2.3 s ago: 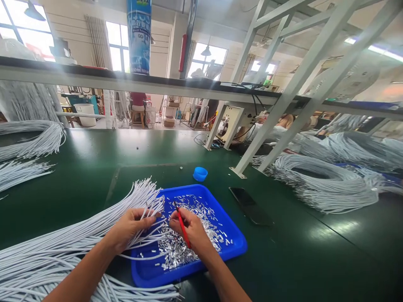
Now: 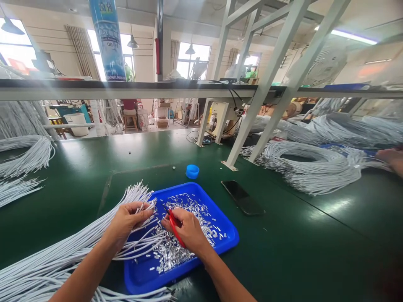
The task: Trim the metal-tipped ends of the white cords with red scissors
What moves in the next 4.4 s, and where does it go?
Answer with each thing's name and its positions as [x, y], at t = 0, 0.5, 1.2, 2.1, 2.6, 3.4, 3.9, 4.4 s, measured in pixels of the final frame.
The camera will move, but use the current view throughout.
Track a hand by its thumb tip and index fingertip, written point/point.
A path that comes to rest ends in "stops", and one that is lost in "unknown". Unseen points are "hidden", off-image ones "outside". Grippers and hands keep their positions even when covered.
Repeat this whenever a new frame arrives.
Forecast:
bunch of white cords: [123, 240] [123, 241] [125, 246] [126, 247] [123, 246] [125, 249] stops
left hand: [156, 212]/[153, 212] [155, 213]/[152, 214] [155, 217]/[151, 226] [155, 218]/[156, 220] [151, 215]/[153, 215] [157, 222]/[154, 236] [158, 225]/[152, 238] [156, 228]/[157, 233]
right hand: [161, 221]/[170, 227] [160, 228]/[179, 235] [160, 219]/[160, 221] [161, 221]/[165, 222] [160, 231]/[178, 238] [160, 220]/[159, 223] [160, 224]/[163, 234] [163, 216]/[165, 221]

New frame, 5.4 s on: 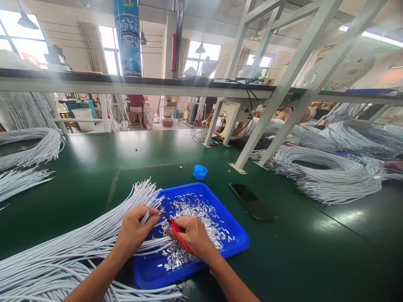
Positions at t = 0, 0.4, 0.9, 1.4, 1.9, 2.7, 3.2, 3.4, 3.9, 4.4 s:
red-handled scissors: [178, 232] [180, 228] [179, 232] [172, 216] [172, 227] [168, 230] [174, 222] [174, 222] [178, 220] [172, 230]
bunch of white cords: [131, 242] [132, 245] [133, 245] [123, 245] [121, 243] [121, 246] [126, 248] [127, 248] [126, 246] [123, 246]
left hand: [162, 216]/[160, 217] [159, 217]/[160, 222] [164, 227]/[160, 234] [154, 223]/[151, 229] [149, 212]/[149, 213] [152, 214]/[149, 222] [159, 223]/[153, 233] [159, 224]/[156, 230] [153, 219]/[155, 219] [152, 213]/[152, 216]
right hand: [168, 229]/[186, 236] [167, 227]/[173, 228] [170, 220]/[172, 229] [159, 208]/[159, 217] [159, 223]/[170, 231] [158, 226]/[175, 235] [158, 220]/[159, 226] [161, 215]/[168, 225] [164, 216]/[168, 218] [161, 226]/[178, 233]

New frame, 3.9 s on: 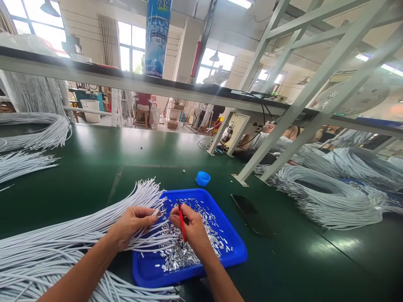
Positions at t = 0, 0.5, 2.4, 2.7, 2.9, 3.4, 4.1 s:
red-handled scissors: [182, 221] [175, 231] [189, 217] [187, 218] [180, 228] [175, 232] [183, 221]
left hand: [159, 217]/[159, 218] [158, 211]/[157, 214] [162, 225]/[160, 231] [160, 215]/[160, 217] [157, 213]/[156, 213] [158, 213]/[158, 212] [164, 218]/[161, 226]
right hand: [169, 216]/[172, 218] [164, 226]/[180, 235] [184, 206]/[184, 217] [179, 207]/[178, 219] [166, 221]/[173, 226] [166, 225]/[182, 237] [171, 216]/[170, 218]

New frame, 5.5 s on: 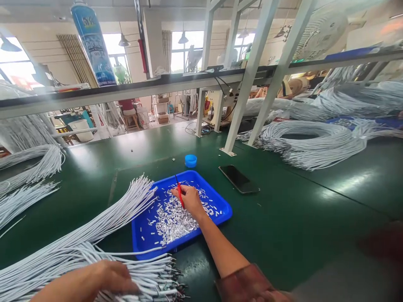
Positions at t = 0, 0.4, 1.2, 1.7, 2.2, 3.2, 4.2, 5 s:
red-handled scissors: [180, 192] [179, 194] [178, 196] [177, 196] [170, 203] [170, 216] [171, 212] [169, 203]
bunch of white cords: hidden [121, 223] [118, 223] [124, 215] [129, 210] [129, 216] [132, 212] [129, 213]
left hand: outside/[132, 286] [142, 213]/[146, 207] [138, 216]/[142, 211] [137, 209]/[143, 205] [149, 203]/[148, 189] [158, 226]/[158, 215] [153, 198]/[154, 201] [152, 199]/[154, 205]
right hand: [173, 189]/[177, 197] [173, 191]/[177, 199] [173, 192]/[178, 201] [170, 193]/[174, 200] [163, 201]/[163, 203] [159, 220]/[159, 221] [162, 211]/[177, 214] [158, 198]/[158, 205]

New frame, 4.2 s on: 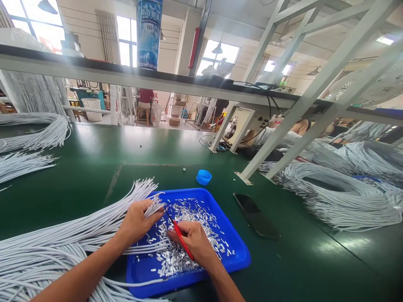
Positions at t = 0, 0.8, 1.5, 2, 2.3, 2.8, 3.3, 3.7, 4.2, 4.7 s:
red-handled scissors: [181, 237] [183, 226] [209, 218] [182, 228] [173, 233] [169, 236] [171, 238] [170, 238] [176, 230] [163, 227]
bunch of white cords: [133, 221] [131, 223] [133, 226] [130, 223] [125, 219] [123, 223] [123, 222] [123, 223] [123, 226] [127, 224]
left hand: [163, 212]/[161, 215] [165, 215]/[162, 221] [168, 223]/[163, 225] [157, 226]/[155, 225] [155, 213]/[150, 213] [155, 213]/[148, 219] [154, 213]/[148, 220] [155, 217]/[150, 222] [153, 212]/[152, 217] [159, 218]/[152, 225]
right hand: [169, 230]/[188, 241] [170, 216]/[166, 222] [195, 204]/[197, 215] [167, 222]/[168, 220] [161, 225]/[166, 226] [160, 229]/[175, 241] [159, 233]/[168, 244] [158, 231]/[173, 243] [162, 225]/[168, 226] [164, 215]/[167, 225]

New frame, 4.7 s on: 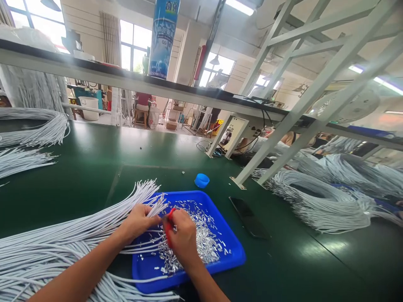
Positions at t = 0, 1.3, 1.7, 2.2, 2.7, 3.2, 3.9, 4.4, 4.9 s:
red-handled scissors: [169, 226] [180, 234] [180, 233] [178, 231] [180, 230] [184, 230] [180, 234] [188, 222] [201, 214]
left hand: [166, 218]/[159, 224] [165, 209]/[161, 213] [166, 211]/[163, 214] [166, 211]/[163, 219] [171, 218]/[164, 225] [168, 209]/[165, 210] [167, 209]/[163, 217] [170, 212]/[164, 222] [171, 215]/[168, 221]
right hand: [171, 215]/[173, 225] [169, 226]/[179, 236] [170, 226]/[186, 237] [168, 227]/[176, 235] [176, 216]/[176, 226] [173, 222]/[186, 235] [170, 226]/[185, 238] [176, 217]/[173, 219] [192, 205]/[191, 215]

